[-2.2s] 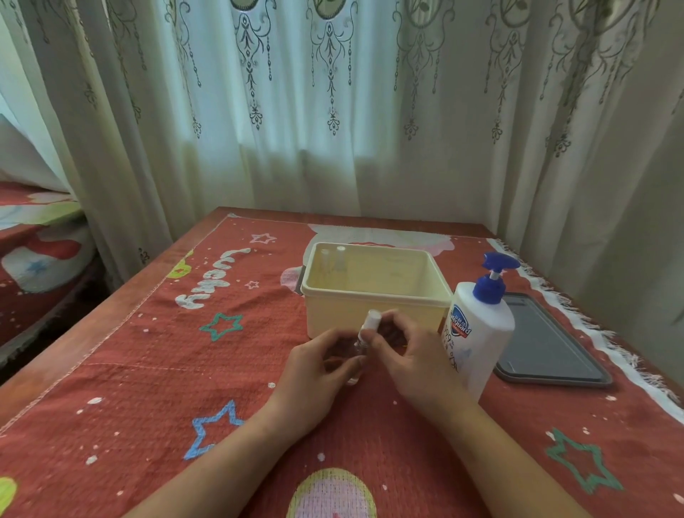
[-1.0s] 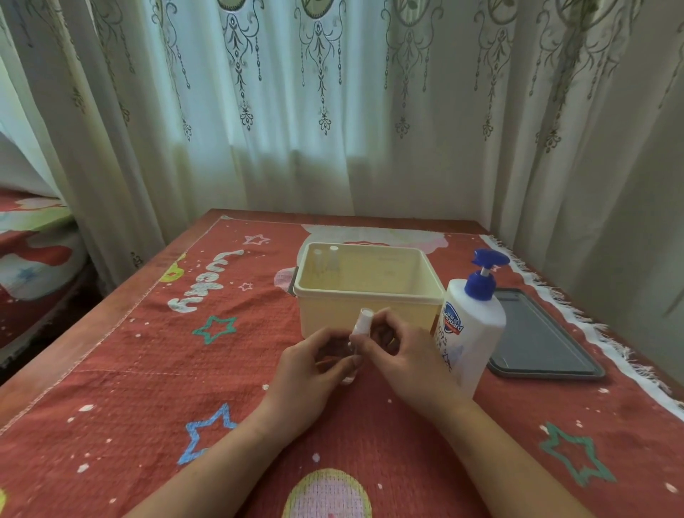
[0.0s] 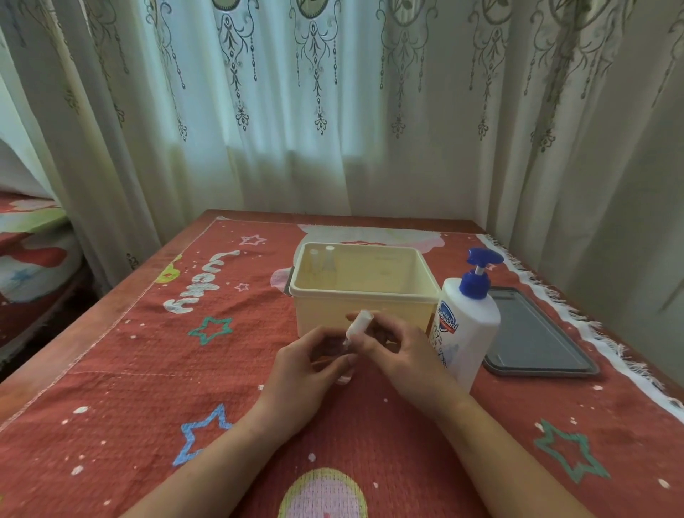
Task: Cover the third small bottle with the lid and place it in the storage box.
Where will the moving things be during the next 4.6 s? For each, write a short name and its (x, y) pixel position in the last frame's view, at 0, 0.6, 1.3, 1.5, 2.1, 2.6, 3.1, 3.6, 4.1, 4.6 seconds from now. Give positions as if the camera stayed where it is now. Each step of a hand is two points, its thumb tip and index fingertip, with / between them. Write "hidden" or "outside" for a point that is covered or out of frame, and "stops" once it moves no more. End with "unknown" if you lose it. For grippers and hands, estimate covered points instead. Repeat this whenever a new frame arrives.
right hand: (351, 333)/(347, 318) (349, 335)/(347, 319) (348, 335)/(350, 328) (345, 333)/(362, 338) (344, 335)/(357, 332) (346, 333)/(365, 337) (348, 337)/(350, 335) (347, 339)/(341, 322) (351, 336)/(345, 310) (342, 336)/(353, 332)

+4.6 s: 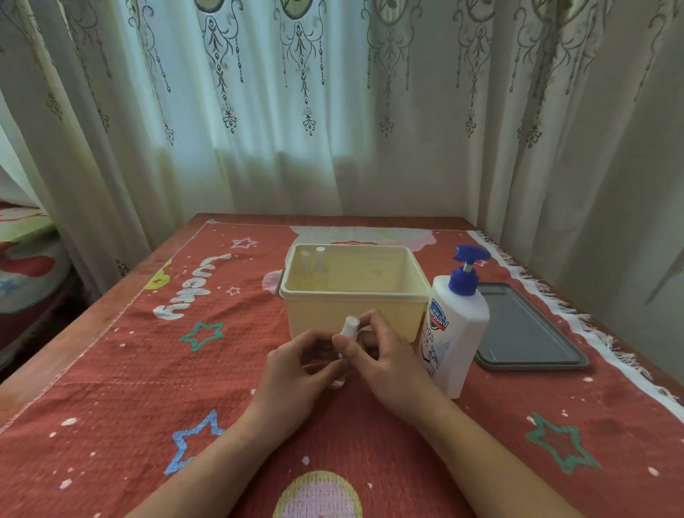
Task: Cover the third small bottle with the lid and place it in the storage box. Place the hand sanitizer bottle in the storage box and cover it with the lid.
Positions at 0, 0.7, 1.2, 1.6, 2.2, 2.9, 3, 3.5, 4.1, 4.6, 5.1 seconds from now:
small clear bottle with white cap: (343, 349) (345, 341) (340, 344) (345, 342) (346, 339) (325, 329) (324, 311) (339, 249) (336, 268) (335, 262) (335, 262)
left hand: (348, 363)/(347, 345) (348, 354)/(349, 334) (346, 351)/(346, 334) (352, 355)/(347, 334) (351, 350)/(351, 337) (336, 340)/(321, 316) (325, 329)/(324, 317) (307, 335)/(316, 331) (308, 336)/(317, 331) (313, 343)/(321, 337) (330, 352)/(335, 341)
right hand: (333, 338)/(345, 334) (341, 333)/(346, 338) (348, 336)/(351, 343) (348, 330)/(352, 335) (350, 326)/(346, 332) (324, 321)/(329, 323) (320, 308)/(333, 310) (332, 236)/(341, 246) (337, 269)/(337, 275) (344, 333)/(344, 337) (440, 253)/(450, 213)

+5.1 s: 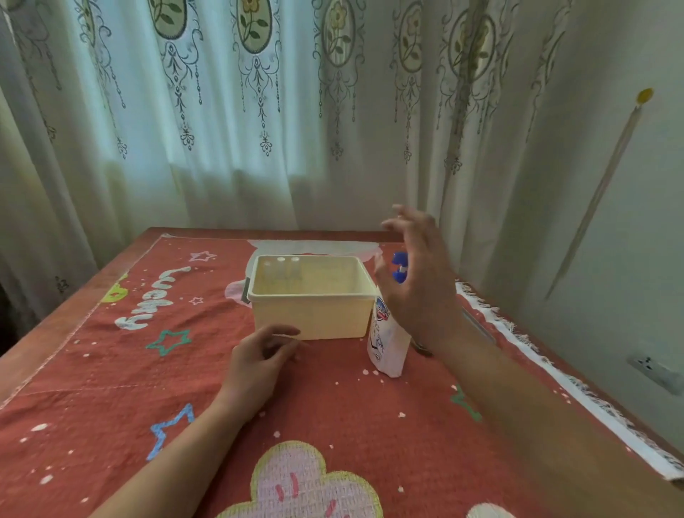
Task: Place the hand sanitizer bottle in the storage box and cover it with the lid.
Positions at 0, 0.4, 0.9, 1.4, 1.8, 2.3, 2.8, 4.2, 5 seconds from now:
white hand sanitizer bottle with blue pump: (389, 326) (391, 320) (307, 319) (269, 305) (286, 288) (291, 255) (309, 297) (312, 305) hidden
gray storage box lid: (470, 324) (470, 324) (470, 324) (470, 324) (470, 324) (470, 324) (470, 324) (470, 324) (429, 315)
left hand: (294, 345)/(298, 334) (297, 341)/(299, 334) (321, 355)/(302, 312) (284, 321)/(259, 300) (250, 309)/(261, 288) (277, 336)/(266, 286) (270, 337)/(265, 288) (276, 324)/(277, 299) (298, 349)/(313, 313)
right hand: (380, 256)/(387, 226) (369, 306)/(404, 281) (301, 315)/(314, 269) (264, 293)/(310, 250) (264, 258)/(288, 237) (263, 253)/(275, 217) (283, 287)/(289, 294) (315, 276)/(329, 297) (434, 329)/(428, 328)

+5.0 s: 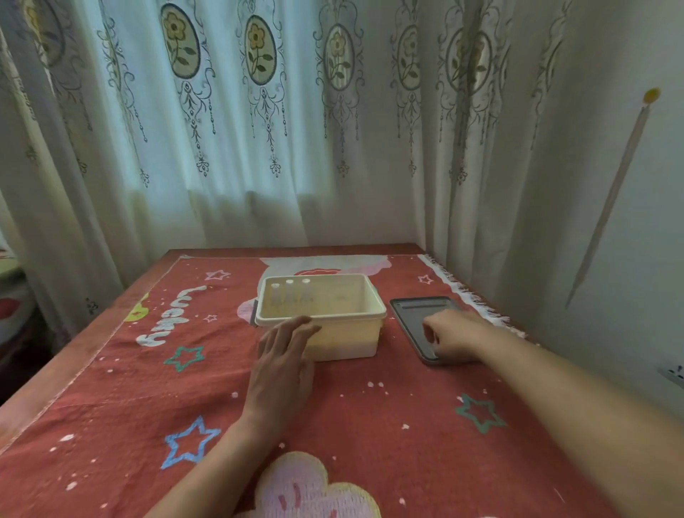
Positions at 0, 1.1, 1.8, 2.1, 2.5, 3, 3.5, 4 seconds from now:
gray storage box lid: (430, 326) (381, 221) (319, 277) (316, 281) (316, 292) stops
left hand: (301, 362)/(316, 327) (272, 278)/(268, 257) (264, 263)/(266, 269) (263, 272)/(260, 291) (267, 284)/(266, 299) (278, 290)/(277, 307) (293, 297)/(278, 297) (291, 296)/(280, 295)
right hand: (438, 340)/(433, 339) (429, 190)/(438, 182) (375, 265)/(379, 262) (370, 264)/(373, 267) (369, 279)/(376, 280) (363, 281)/(367, 299) (363, 281)/(366, 299) (368, 280)/(375, 291)

